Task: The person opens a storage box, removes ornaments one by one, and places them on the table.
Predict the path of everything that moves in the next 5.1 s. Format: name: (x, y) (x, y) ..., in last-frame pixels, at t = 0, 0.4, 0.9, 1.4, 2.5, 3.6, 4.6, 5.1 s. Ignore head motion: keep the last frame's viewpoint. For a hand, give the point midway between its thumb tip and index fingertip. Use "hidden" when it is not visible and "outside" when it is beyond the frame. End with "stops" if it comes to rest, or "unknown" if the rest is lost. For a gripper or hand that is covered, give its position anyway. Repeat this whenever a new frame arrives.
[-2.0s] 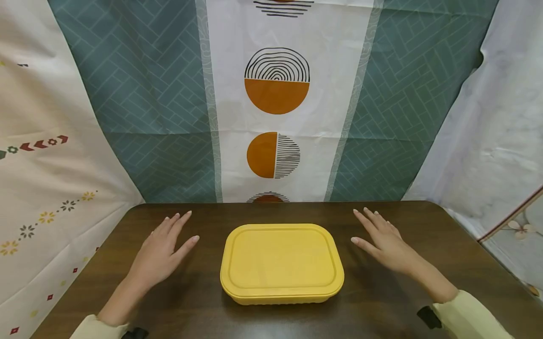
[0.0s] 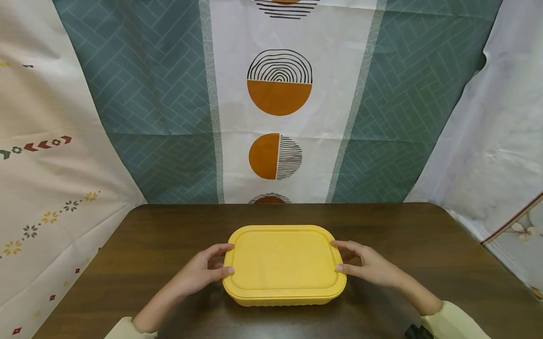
yellow box lid: (284, 261) (284, 261) (285, 260) (284, 257) (252, 253) (157, 273) (131, 290) (145, 284)
left hand: (231, 258) (232, 257) (233, 258) (233, 257) (193, 251) (102, 267) (78, 285) unknown
right hand: (331, 256) (331, 256) (331, 256) (330, 255) (307, 241) (221, 258) (185, 281) (190, 285)

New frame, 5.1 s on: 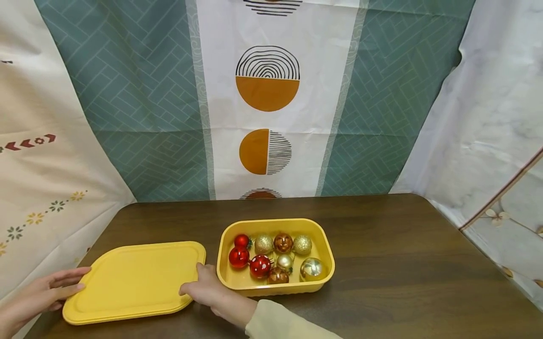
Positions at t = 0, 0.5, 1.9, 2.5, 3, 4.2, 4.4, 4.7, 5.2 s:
yellow box lid: (137, 281) (148, 276) stops
shiny bronze ball ornament: (279, 276) (279, 276) (279, 276) (279, 276) (278, 276) (312, 235) (327, 223) (337, 220) (340, 226)
right hand: (184, 280) (180, 287) (278, 265) (275, 276) (274, 278) (313, 234) (329, 222) (339, 218) (341, 222)

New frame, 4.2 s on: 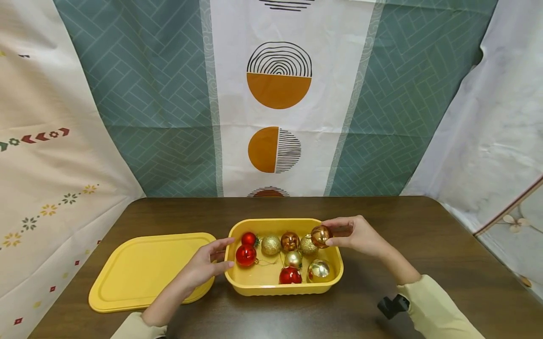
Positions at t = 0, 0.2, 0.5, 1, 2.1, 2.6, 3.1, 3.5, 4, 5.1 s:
shiny bronze ball ornament: (321, 235) (336, 224) (346, 222) (349, 227) (348, 227) (342, 222) stops
patterned red ball ornament: (290, 276) (290, 276) (290, 276) (290, 276) (290, 276) (290, 276) (290, 276) (290, 276) (290, 275) (304, 252)
right hand: (321, 235) (338, 223) (348, 219) (350, 224) (350, 223) (340, 220) (307, 247) (290, 267) (286, 275) (302, 251)

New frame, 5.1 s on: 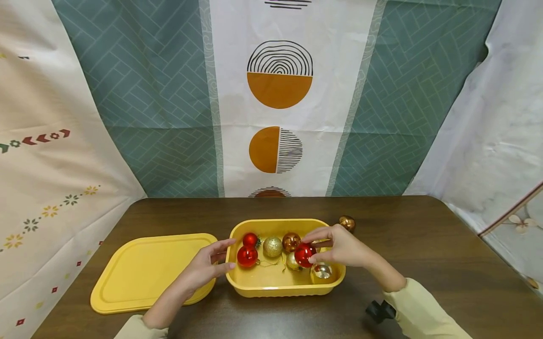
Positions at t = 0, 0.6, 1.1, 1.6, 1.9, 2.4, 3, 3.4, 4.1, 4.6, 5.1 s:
patterned red ball ornament: (305, 254) (351, 224) (370, 222) (366, 225) stops
right hand: (303, 253) (352, 220) (371, 218) (366, 220) (363, 220) (362, 220) (357, 216) (336, 234) (317, 268) (317, 273) (316, 268)

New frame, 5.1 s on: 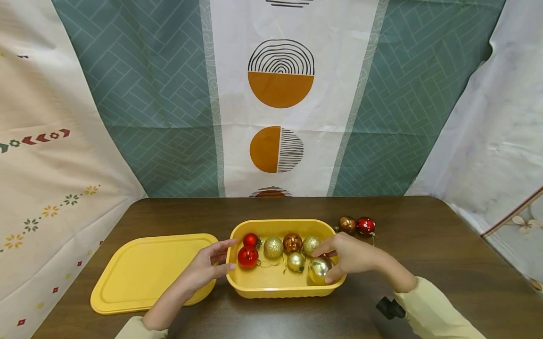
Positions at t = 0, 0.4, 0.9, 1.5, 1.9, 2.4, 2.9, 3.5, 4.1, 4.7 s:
large shiny gold ball ornament: (320, 269) (334, 249) (362, 224) (389, 225) stops
right hand: (317, 269) (331, 248) (366, 221) (393, 221) (393, 221) (388, 218) (385, 217) (385, 217) (370, 208) (317, 234)

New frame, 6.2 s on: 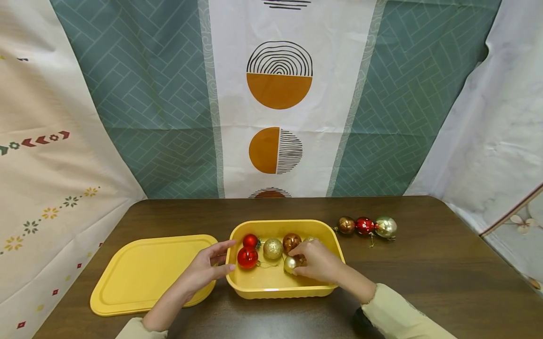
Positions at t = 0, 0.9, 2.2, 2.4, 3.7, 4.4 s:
small satin gold ball ornament: (293, 265) (329, 243) (351, 245) hidden hidden (352, 249)
right hand: (289, 264) (328, 245) (350, 245) unknown

